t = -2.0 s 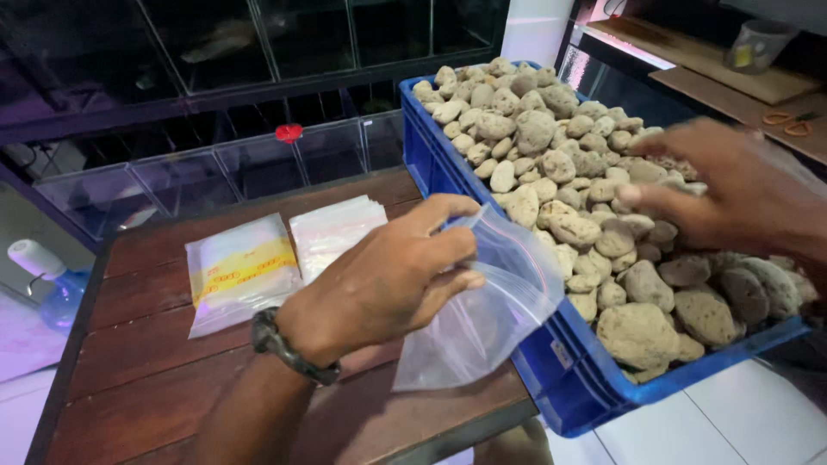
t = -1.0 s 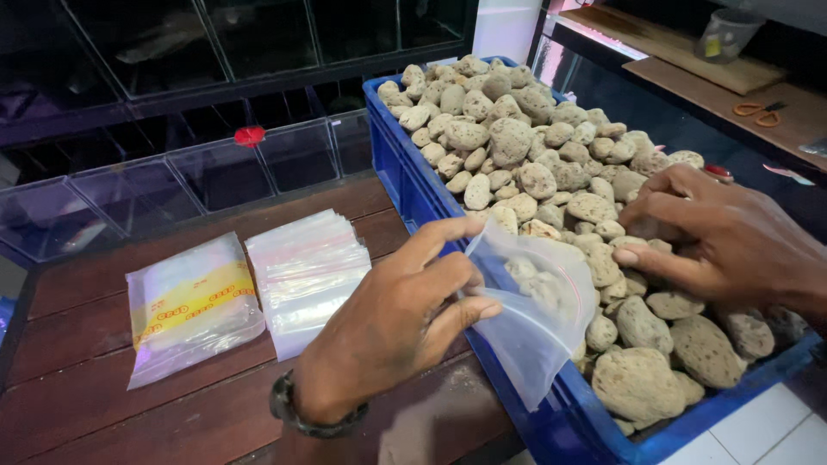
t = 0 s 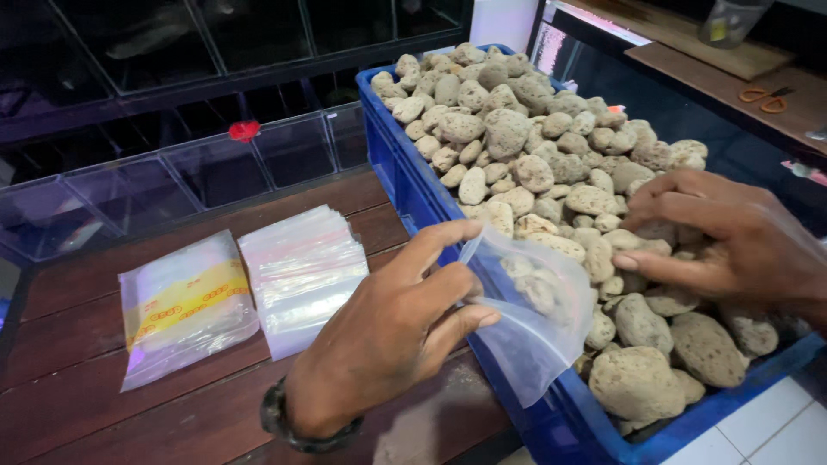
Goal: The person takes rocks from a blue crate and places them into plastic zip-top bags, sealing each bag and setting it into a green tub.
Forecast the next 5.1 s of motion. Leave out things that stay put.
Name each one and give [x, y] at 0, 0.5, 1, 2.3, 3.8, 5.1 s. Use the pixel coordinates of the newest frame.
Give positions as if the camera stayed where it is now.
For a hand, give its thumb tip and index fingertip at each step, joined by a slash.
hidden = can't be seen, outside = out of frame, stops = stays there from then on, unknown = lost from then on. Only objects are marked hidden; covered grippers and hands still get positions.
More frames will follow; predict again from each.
clear zip-top bag: [532, 310] [535, 314] [543, 320] [547, 228] [552, 266] [534, 226]
handful of beige porous rocks: [650, 239] [650, 240] [608, 224] [591, 163] [590, 133] [545, 189]
left hand: [491, 313]/[462, 310] [499, 318]/[467, 314] [506, 313]/[478, 310] [597, 134]/[579, 149] [556, 117]/[551, 140] [587, 132]/[554, 126]
right hand: [624, 266]/[627, 231] [629, 252]/[621, 224] [611, 149]/[566, 170] [580, 110]/[587, 120] [608, 22]/[571, 85] [657, 149]/[557, 104]

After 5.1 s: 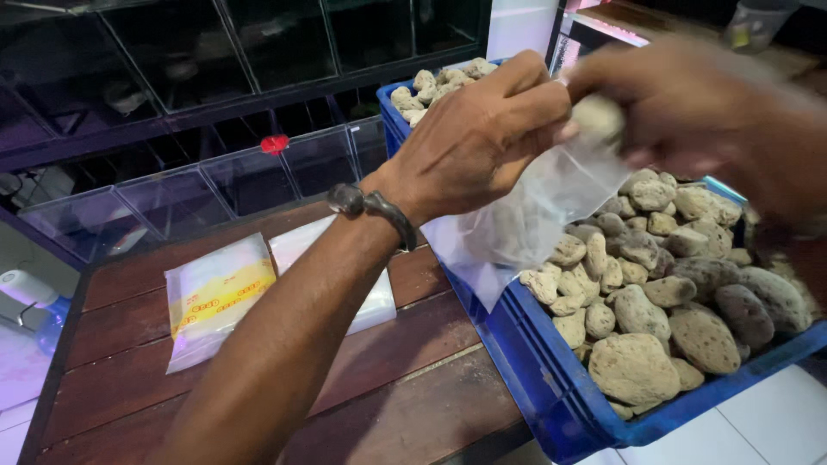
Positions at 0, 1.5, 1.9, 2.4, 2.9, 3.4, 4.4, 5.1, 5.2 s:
clear zip-top bag: [530, 213] [503, 283] [507, 277] [508, 282] [512, 282] [508, 279] stops
handful of beige porous rocks: [549, 187] [487, 321] stops
oblong beige rock: hidden hidden hidden hidden [592, 188] [566, 182] hidden hidden hidden
left hand: [573, 128]/[546, 124] [511, 229]/[506, 225] [507, 234]/[507, 234] [510, 230]/[511, 229] [523, 225]/[509, 227] [523, 213]/[504, 219] [513, 215]/[504, 218] stops
right hand: [653, 147]/[560, 109] [537, 256]/[547, 252] [560, 268]/[538, 226] [571, 266]/[560, 240] [602, 216]/[585, 197] [541, 169]/[547, 189] [611, 282]/[593, 267] [613, 286]/[615, 282] [607, 293]/[611, 285]

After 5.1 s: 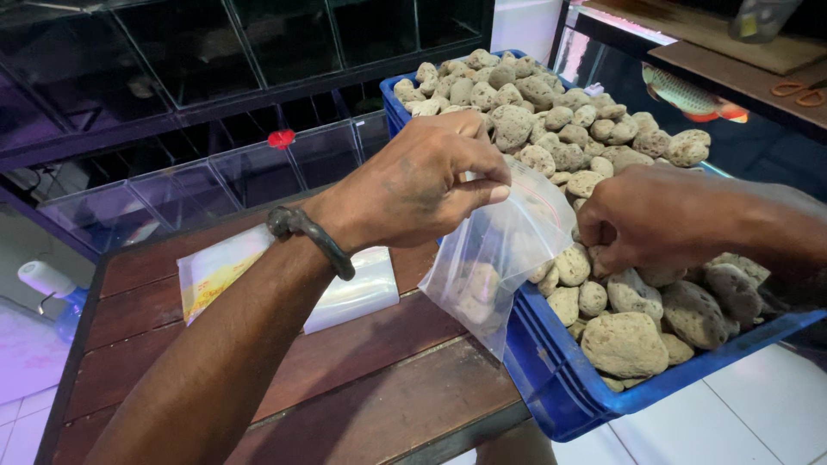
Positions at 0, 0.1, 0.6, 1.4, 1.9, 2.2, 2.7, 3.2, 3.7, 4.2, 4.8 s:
clear zip-top bag: [498, 252] [497, 255] [496, 256] [488, 262] [443, 279] [378, 304] [365, 345] [387, 323] [381, 319] [375, 331] [369, 331]
handful of beige porous rocks: [476, 294] [475, 296] [476, 298] [468, 301] [440, 319] [367, 351] [361, 385] [383, 370] [371, 359] [378, 374] [371, 371]
small beige rock: [601, 258] [600, 259] [610, 253] [510, 149] hidden hidden hidden hidden hidden hidden hidden
left hand: [506, 195]/[502, 196] [504, 195]/[498, 199] [505, 194]/[496, 204] [490, 195]/[474, 206] [377, 265]/[357, 256] [334, 281]/[309, 280] [309, 324]/[295, 295] [370, 338]/[364, 332] [330, 316]/[336, 320] [364, 328]/[355, 315] [337, 305]/[344, 311]
right hand: [604, 265]/[606, 260] [599, 271]/[602, 264] [612, 256]/[607, 246] [521, 158]/[529, 175] [481, 240]/[489, 236] [449, 284]/[466, 277] [408, 322]/[406, 245] [383, 341]/[402, 302] [429, 291]/[418, 308] [425, 286]/[416, 308] [390, 298]/[397, 304]

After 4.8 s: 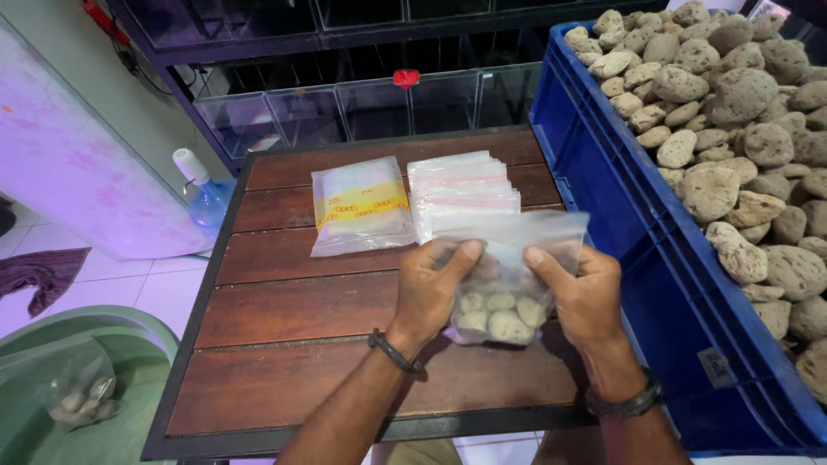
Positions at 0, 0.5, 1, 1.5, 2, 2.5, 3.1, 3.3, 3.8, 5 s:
clear zip-top bag: [504, 278] [504, 277] [504, 281] [504, 287] [505, 275] [504, 283] [498, 277] [494, 273] [484, 279] [62, 388]
handful of beige porous rocks: [498, 316] [497, 314] [495, 316] [495, 324] [497, 308] [494, 317] [488, 310] [483, 305] [485, 310] [84, 418]
left hand: [486, 243]/[488, 252] [492, 231]/[492, 241] [499, 241]/[496, 245] [496, 246]/[496, 250] [361, 206]/[367, 215] [514, 238]/[507, 231] [485, 236]/[484, 238] [479, 231]/[478, 234] [464, 297]/[454, 253] [72, 433]/[101, 416]
right hand: [527, 252]/[532, 260] [526, 239]/[533, 239] [522, 248]/[525, 225] [507, 250]/[503, 245] [532, 231]/[530, 224] [513, 242]/[509, 235] [563, 238]/[567, 236] [615, 191]/[620, 203] [495, 240]/[513, 244] outside/[8, 346]

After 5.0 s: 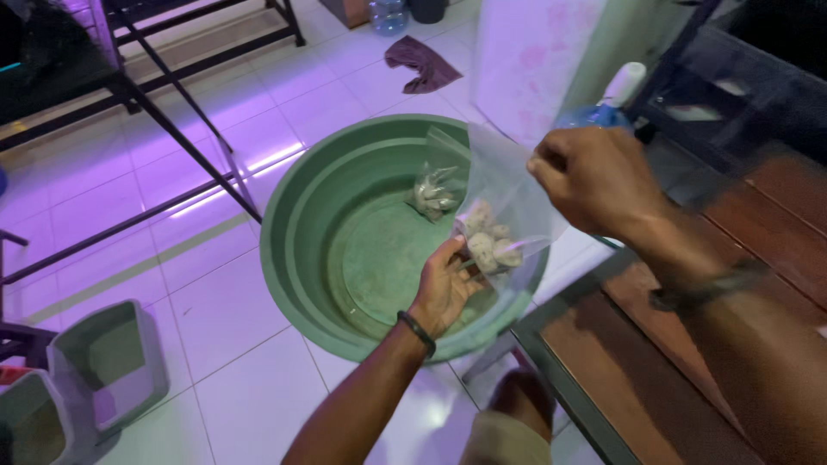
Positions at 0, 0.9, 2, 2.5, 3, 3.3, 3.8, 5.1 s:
clear zip-top bag: [494, 207] [461, 193] [459, 202] stops
handful of beige porous rocks: [487, 242] [460, 223] [459, 215] stops
left hand: [461, 236]/[472, 239] [449, 217]/[443, 229] [564, 186]/[557, 181] outside outside outside outside outside
right hand: [536, 163]/[540, 164] [484, 168]/[485, 183] [575, 181]/[580, 191] outside outside outside outside outside

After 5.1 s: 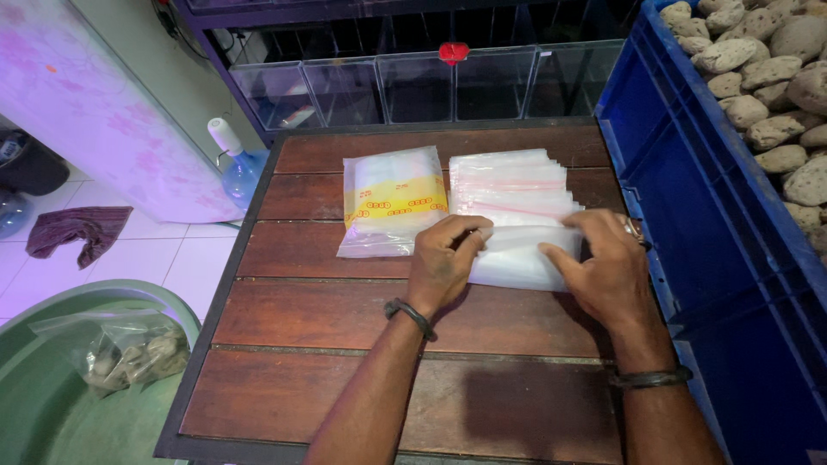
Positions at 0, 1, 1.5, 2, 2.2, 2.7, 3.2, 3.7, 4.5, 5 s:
clear zip-top bag: [523, 251] [593, 232] [540, 226] [446, 241] [449, 237] [449, 260] [448, 268] [444, 262] [463, 257] [508, 220]
left hand: [484, 232]/[493, 225] [497, 240]/[482, 266] [427, 230]/[430, 231] [502, 235]/[489, 236] [499, 228]/[498, 231] [510, 238]/[498, 249] [511, 248]/[489, 264] [526, 252]/[497, 256] [496, 233]/[484, 251] [486, 205]/[494, 199]
right hand: [548, 245]/[561, 224] [703, 200]/[710, 215] [609, 208]/[617, 206] [503, 246]/[506, 244] [497, 251]/[505, 229] [512, 238]/[499, 246] [516, 257]/[510, 249] [513, 246]/[506, 248] [531, 232]/[531, 238] [547, 202]/[530, 181]

